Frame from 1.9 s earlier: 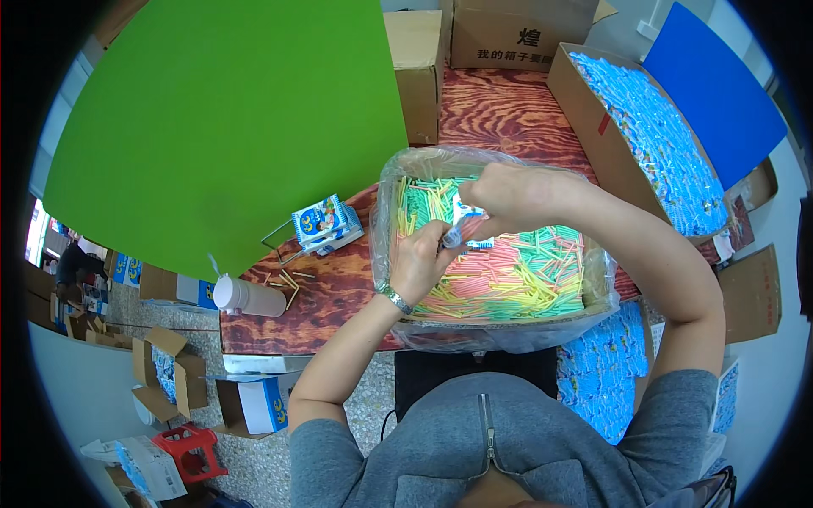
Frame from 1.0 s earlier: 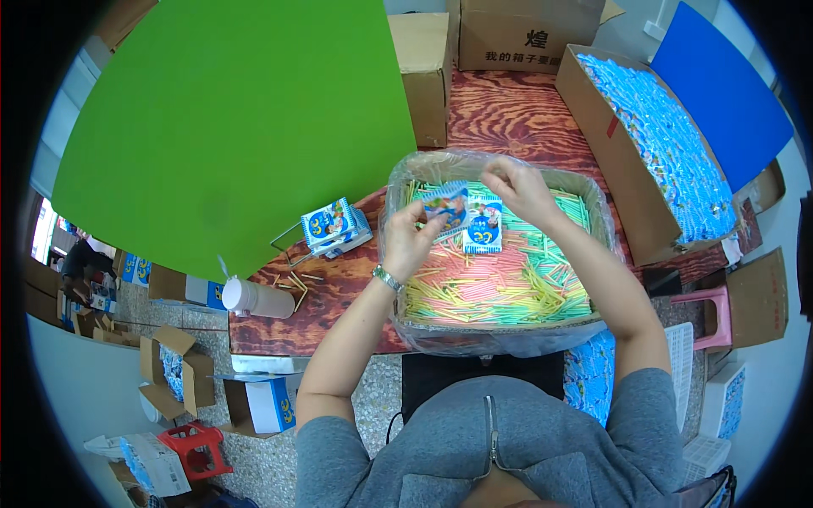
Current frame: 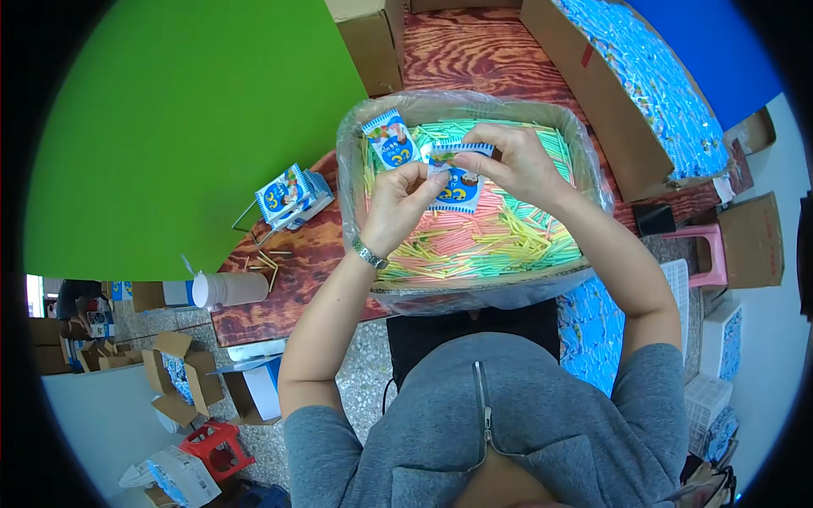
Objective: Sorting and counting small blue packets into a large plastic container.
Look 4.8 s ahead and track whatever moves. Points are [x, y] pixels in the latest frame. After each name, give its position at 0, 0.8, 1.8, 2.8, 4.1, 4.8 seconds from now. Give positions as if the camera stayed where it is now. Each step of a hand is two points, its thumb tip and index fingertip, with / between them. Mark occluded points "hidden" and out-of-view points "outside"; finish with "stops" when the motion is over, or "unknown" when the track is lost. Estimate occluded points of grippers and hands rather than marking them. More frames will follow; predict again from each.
blue and white candy packet: [455, 178] [467, 195] [453, 187] [440, 170] [441, 196] [447, 194]
bunch of pastel candy straws: hidden hidden hidden [500, 207] [470, 172] [466, 179]
left hand: [446, 179]/[443, 185] [465, 218]/[450, 219] [455, 213]/[426, 219] [452, 180]/[425, 193] [440, 201]/[424, 199] [453, 208]/[436, 200]
right hand: [461, 160]/[465, 152] [477, 200]/[478, 185] [510, 260]/[509, 253] [500, 223]/[505, 223] [501, 177]/[517, 167] [491, 182]/[504, 171]

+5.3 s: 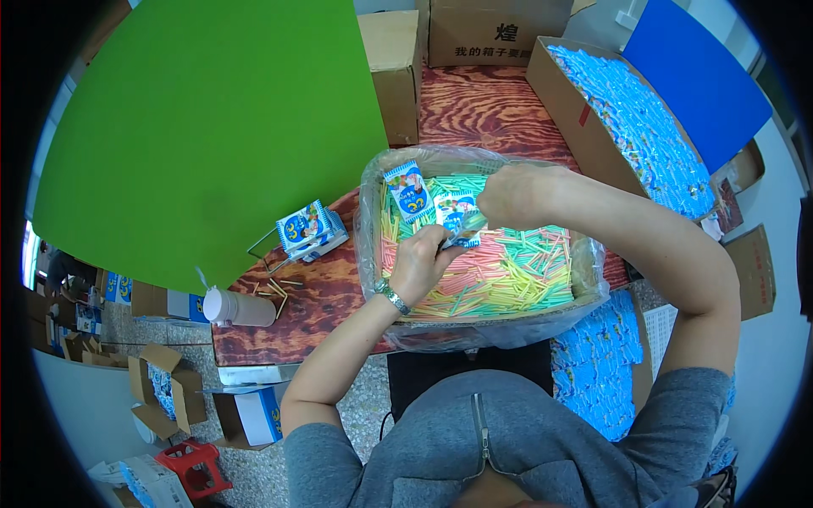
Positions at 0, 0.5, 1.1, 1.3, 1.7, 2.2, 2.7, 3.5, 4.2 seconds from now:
blue and white candy packet: [460, 234] [449, 224] [404, 193] stops
blue and white candy packet: [455, 210] [455, 210] [455, 210] [455, 210] [476, 217] [502, 214] [463, 220] [424, 213] [413, 214]
left hand: [460, 251]/[446, 241] [456, 252]/[446, 240] [421, 234]/[423, 215] [418, 231]/[417, 212] [428, 239]/[419, 210] [470, 243]/[466, 247] [452, 255]/[427, 260] [443, 223]/[442, 228] [428, 210]/[432, 212]
right hand: [497, 225]/[509, 216] [479, 228]/[463, 191] [423, 186]/[418, 165] [455, 192]/[473, 184] [474, 203]/[483, 203] [476, 222]/[479, 216] [480, 301]/[477, 281] [475, 284]/[482, 282] [460, 272]/[462, 290]

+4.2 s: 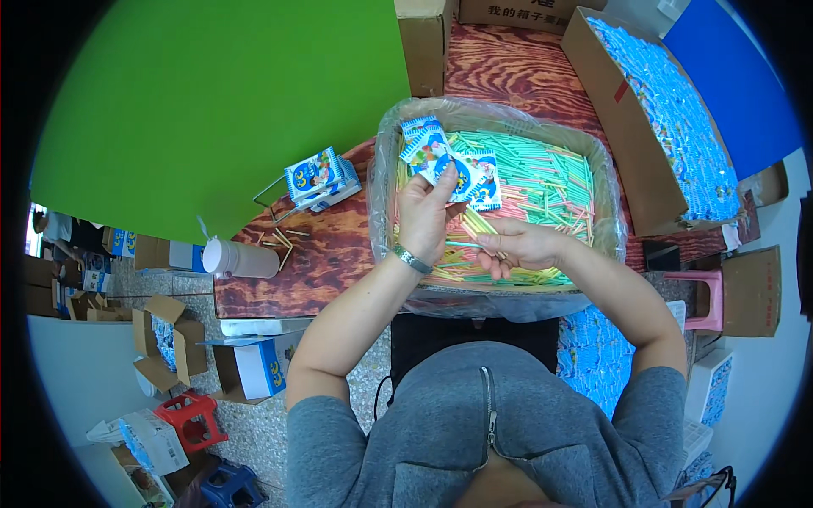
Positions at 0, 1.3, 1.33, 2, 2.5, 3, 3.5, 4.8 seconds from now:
blue and white candy packet: [437, 165] [455, 198] [455, 198] [433, 168] [424, 157] stops
blue and white candy packet: [481, 182] [481, 182] [481, 182] [481, 182] [481, 182] [478, 180] [488, 198] [450, 195]
bunch of pastel candy straws: [483, 231] [495, 183] [493, 184] hidden hidden hidden hidden hidden
left hand: [450, 165]/[454, 168] [454, 203]/[441, 197] [454, 203]/[442, 196] [432, 183]/[423, 162] [437, 204]/[430, 184] [461, 190]/[443, 162] [480, 211]/[481, 205] [454, 212]/[422, 217]
right hand: [478, 235]/[478, 256] [503, 195]/[524, 200] [504, 196]/[526, 199] [440, 155]/[435, 133] [486, 160]/[504, 155] [506, 167]/[509, 164] [492, 195]/[496, 186] [493, 262]/[490, 255]

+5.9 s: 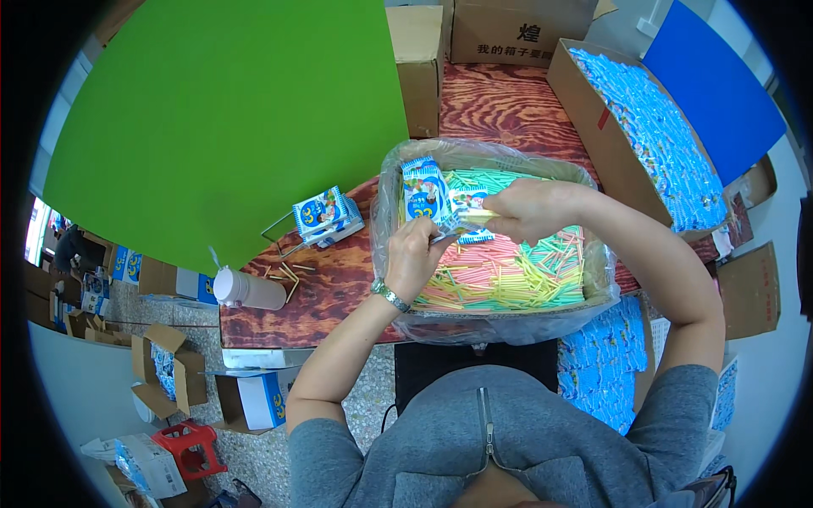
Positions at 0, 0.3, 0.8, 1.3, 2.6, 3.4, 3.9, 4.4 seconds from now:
blue and white candy packet: [447, 226] [447, 230] [445, 231] [424, 196] [418, 203] stops
blue and white candy packet: [473, 207] [473, 207] [473, 207] [473, 207] [471, 216] [415, 231] [415, 216] [428, 200]
bunch of pastel candy straws: [479, 215] [475, 219] [457, 211] hidden hidden hidden hidden hidden
left hand: [452, 238]/[432, 237] [450, 239]/[434, 238] [449, 236]/[434, 233] [430, 226]/[423, 202] [459, 226]/[455, 231] [418, 244]/[404, 247] [416, 234]/[405, 239] [431, 205]/[435, 208]
right hand: [491, 228]/[506, 225] [491, 230]/[508, 227] [461, 229]/[463, 193] [420, 189]/[414, 166] [474, 195]/[478, 192] [445, 308]/[444, 296] [439, 305]/[443, 293] [455, 273]/[466, 291]

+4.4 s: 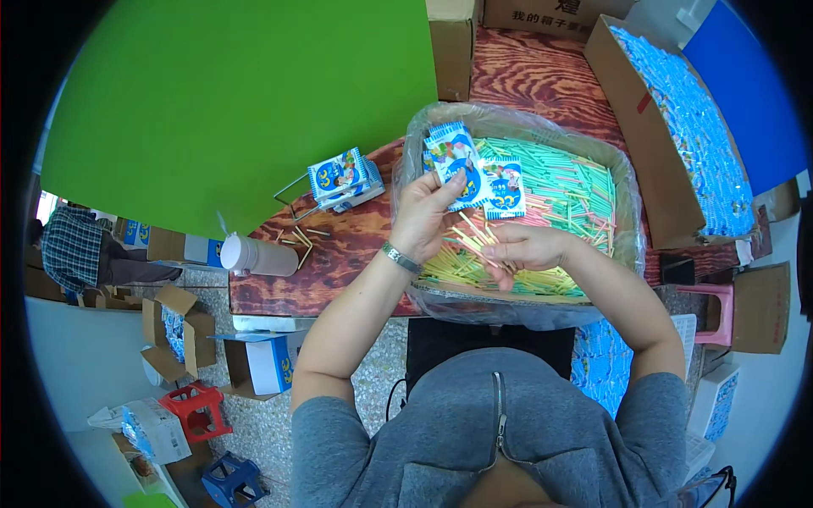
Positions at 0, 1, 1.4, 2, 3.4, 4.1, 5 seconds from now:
blue and white candy packet: [457, 169] [461, 169] [494, 177] [494, 193] [473, 202] [444, 183] [447, 166]
bunch of pastel candy straws: [480, 239] [481, 241] [484, 238] [563, 146] hidden hidden hidden
left hand: [460, 174]/[463, 177] [467, 171]/[474, 173] [496, 181]/[498, 181] [490, 205]/[484, 206] [480, 210]/[460, 212] [453, 192]/[442, 185] [493, 195]/[488, 186]
right hand: [481, 250]/[491, 270] [470, 245]/[469, 264] [477, 241]/[477, 261] [549, 139]/[551, 153] [496, 184]/[504, 146] [505, 169]/[514, 152] [510, 171]/[511, 164]

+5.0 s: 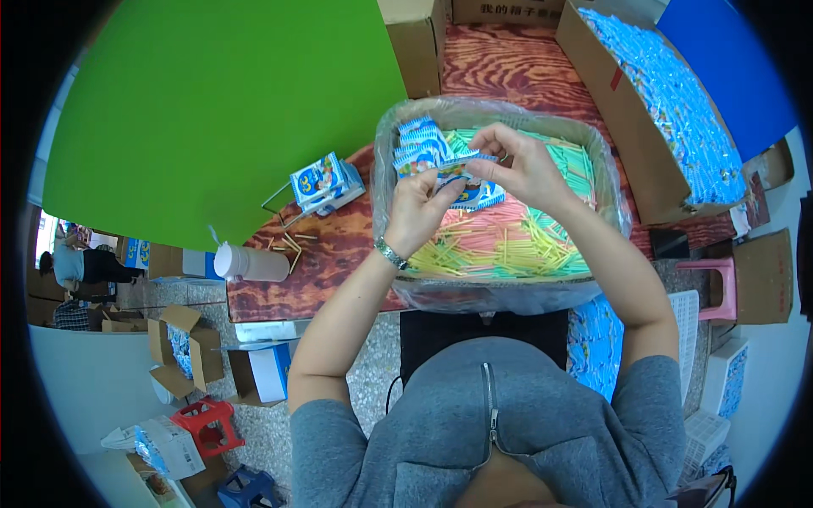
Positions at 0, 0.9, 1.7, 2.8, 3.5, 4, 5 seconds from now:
blue and white candy packet: [467, 182] [413, 185] [417, 177] [385, 162] [386, 163] [381, 166] [433, 156]
bunch of pastel candy straws: hidden hidden [447, 227] hidden hidden hidden [465, 222]
left hand: [464, 184]/[460, 177] [417, 197]/[407, 203] [419, 189]/[413, 195] [390, 168]/[395, 157] [393, 169]/[398, 161] [389, 171]/[394, 163] [440, 159]/[449, 154]
right hand: [475, 159]/[477, 152] [458, 267]/[463, 245] [461, 238]/[464, 229] [423, 225]/[427, 221] [464, 198]/[463, 192] [473, 219]/[471, 212] [453, 221]/[460, 240]

